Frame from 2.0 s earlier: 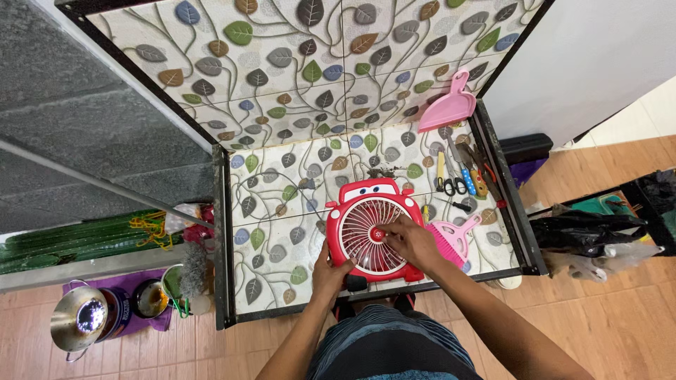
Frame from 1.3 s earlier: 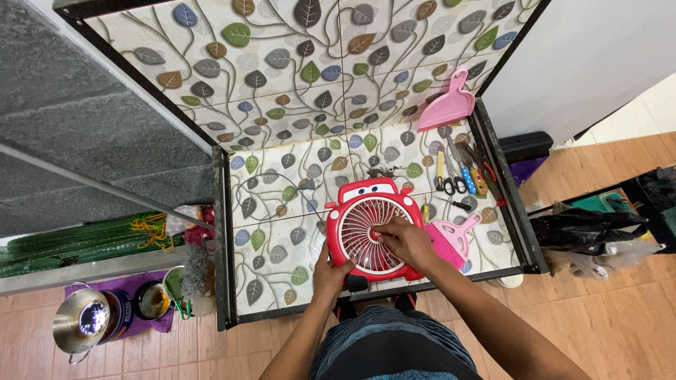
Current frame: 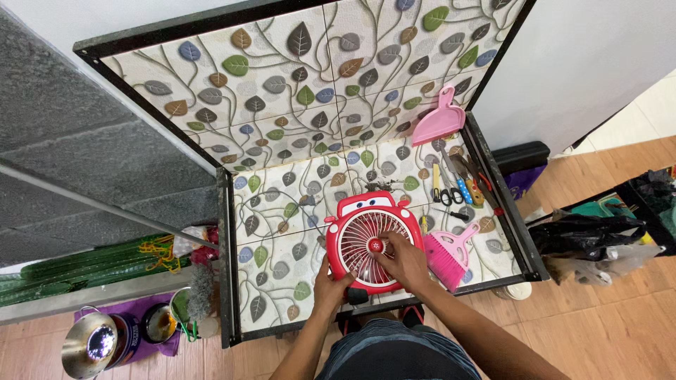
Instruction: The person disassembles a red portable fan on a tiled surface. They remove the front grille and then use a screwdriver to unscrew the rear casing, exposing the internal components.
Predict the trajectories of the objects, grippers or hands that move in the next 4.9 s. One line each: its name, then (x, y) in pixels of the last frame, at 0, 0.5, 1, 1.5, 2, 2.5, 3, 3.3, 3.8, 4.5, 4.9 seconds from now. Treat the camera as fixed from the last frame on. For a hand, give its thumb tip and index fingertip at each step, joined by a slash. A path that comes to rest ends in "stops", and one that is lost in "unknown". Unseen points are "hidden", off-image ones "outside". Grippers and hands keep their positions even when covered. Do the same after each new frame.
red car-shaped portable fan: (375, 243) (376, 243) (375, 242) (374, 242) (371, 238) (369, 235) (375, 248) (370, 245) (371, 246) (378, 231) (367, 232)
left hand: (355, 273)/(333, 250) (355, 274)/(329, 252) (356, 272)/(330, 251) (353, 271)/(328, 250) (338, 260)/(332, 251) (331, 255)/(321, 239) (333, 264)/(321, 247) (324, 277)/(318, 264) (322, 277)/(315, 268) (334, 257)/(333, 242) (328, 262)/(328, 251)
right hand: (373, 254)/(383, 238) (374, 253)/(381, 242) (374, 252)/(382, 243) (414, 229)/(426, 218) (411, 239)/(411, 223) (410, 251)/(414, 225) (410, 273)/(421, 251) (408, 273)/(419, 247) (403, 278)/(420, 250) (416, 250)/(417, 232) (407, 234)/(405, 227)

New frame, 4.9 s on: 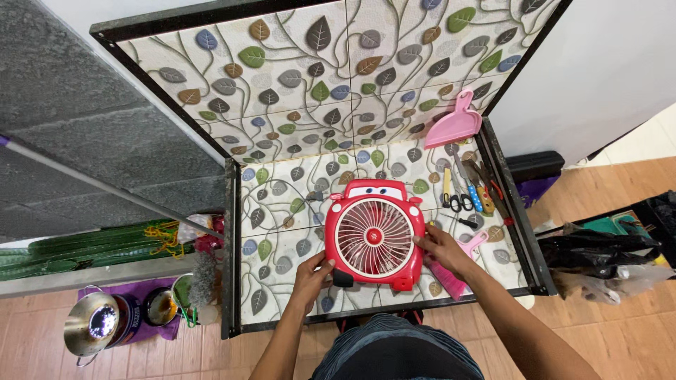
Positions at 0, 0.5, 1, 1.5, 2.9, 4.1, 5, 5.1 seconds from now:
left hand: (333, 261)/(333, 250) (336, 267)/(331, 256) (341, 267)/(333, 266) (345, 265)/(333, 262) (334, 241)/(324, 230) (339, 247)/(318, 241) (347, 274)/(348, 280) (346, 274)/(347, 280)
right hand: (415, 239)/(413, 231) (406, 231)/(405, 225) (417, 256)/(419, 241) (416, 254)/(422, 239) (408, 253)/(422, 229) (412, 251)/(416, 241) (409, 272)/(412, 266) (409, 271)/(412, 263)

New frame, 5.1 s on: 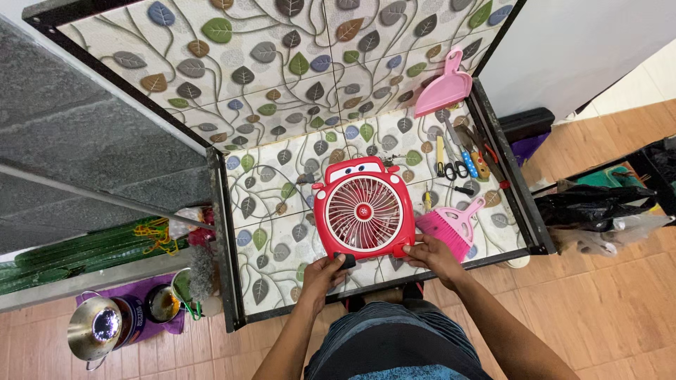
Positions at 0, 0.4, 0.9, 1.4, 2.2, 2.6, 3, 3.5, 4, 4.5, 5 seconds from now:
black plastic fan foot: hidden hidden hidden hidden hidden hidden hidden (362, 280) (412, 262) (408, 250) (401, 236)
left hand: (342, 256)/(343, 261) (333, 248)/(341, 256) (337, 250)/(347, 259) (338, 249)/(349, 259) (320, 262)/(321, 262) (352, 267)/(329, 254) (337, 261)/(327, 259) (371, 284)/(367, 278) (402, 262)/(421, 274) (404, 258)/(398, 252) (397, 244)/(395, 248)
right hand: (405, 247)/(408, 238) (389, 266)/(415, 215) (393, 255)/(416, 218) (395, 252)/(419, 233) (410, 272)/(411, 259) (430, 277)/(430, 266) (439, 280)/(437, 270) (417, 281)/(412, 267) (423, 257)/(413, 254) (419, 253)/(413, 242) (414, 241)/(412, 229)

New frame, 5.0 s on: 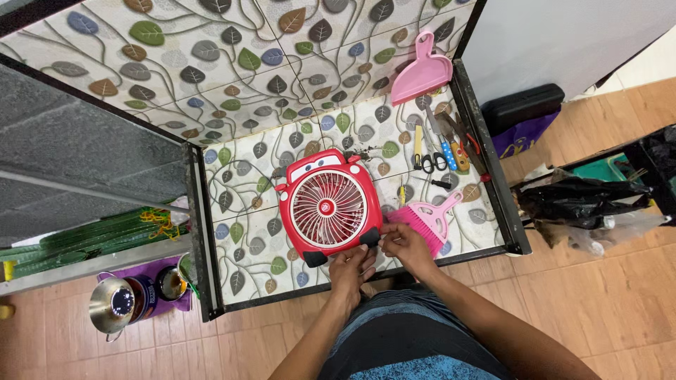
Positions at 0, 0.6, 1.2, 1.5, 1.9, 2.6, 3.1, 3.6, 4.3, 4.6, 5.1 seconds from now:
black plastic fan foot: (370, 237) (369, 238) (368, 240) (367, 241) (369, 240) (368, 249) (338, 269) hidden hidden hidden hidden
left hand: (363, 246)/(363, 249) (362, 241)/(366, 241) (364, 250)/(368, 246) (345, 276)/(352, 264) (295, 258)/(300, 258) (305, 245)/(299, 243) (346, 268)/(327, 236) (338, 259)/(326, 227) (307, 247)/(292, 216) (311, 241)/(300, 213) (305, 243)/(305, 216)
right hand: (382, 243)/(382, 230) (376, 239)/(375, 226) (375, 240)/(375, 227) (371, 240)/(373, 231) (370, 239)/(372, 232) (380, 217)/(380, 212) (364, 239)/(373, 224) (350, 249)/(355, 232) (373, 233)/(379, 219) (379, 216)/(379, 216) (374, 216)/(381, 210)

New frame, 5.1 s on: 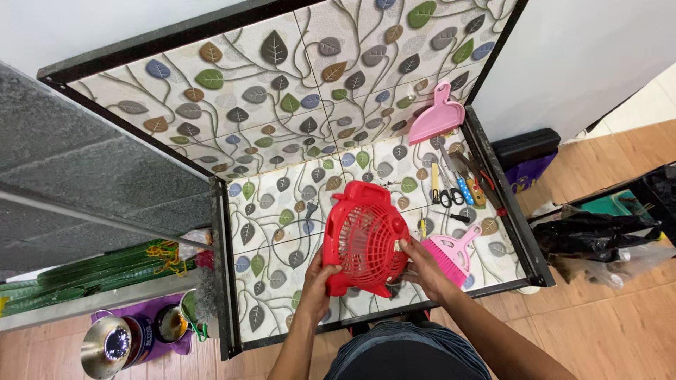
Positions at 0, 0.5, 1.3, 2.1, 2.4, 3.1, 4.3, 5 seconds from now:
red car-shaped portable fan: (363, 240) (355, 243) (357, 280) (356, 274) (357, 274) (354, 276) (347, 270) (361, 266)
left hand: (339, 268)/(336, 242) (331, 276)/(325, 256) (323, 286)/(317, 264) (325, 290)/(317, 263) (324, 296)/(319, 266) (324, 297)/(317, 268) (325, 287)/(314, 265) (347, 282)/(341, 269)
right hand: (403, 241)/(404, 237) (387, 248)/(398, 226) (396, 265)/(399, 240) (393, 255)/(395, 229) (394, 256)/(396, 227) (391, 258)/(392, 230) (359, 277)/(375, 232) (359, 291)/(378, 227)

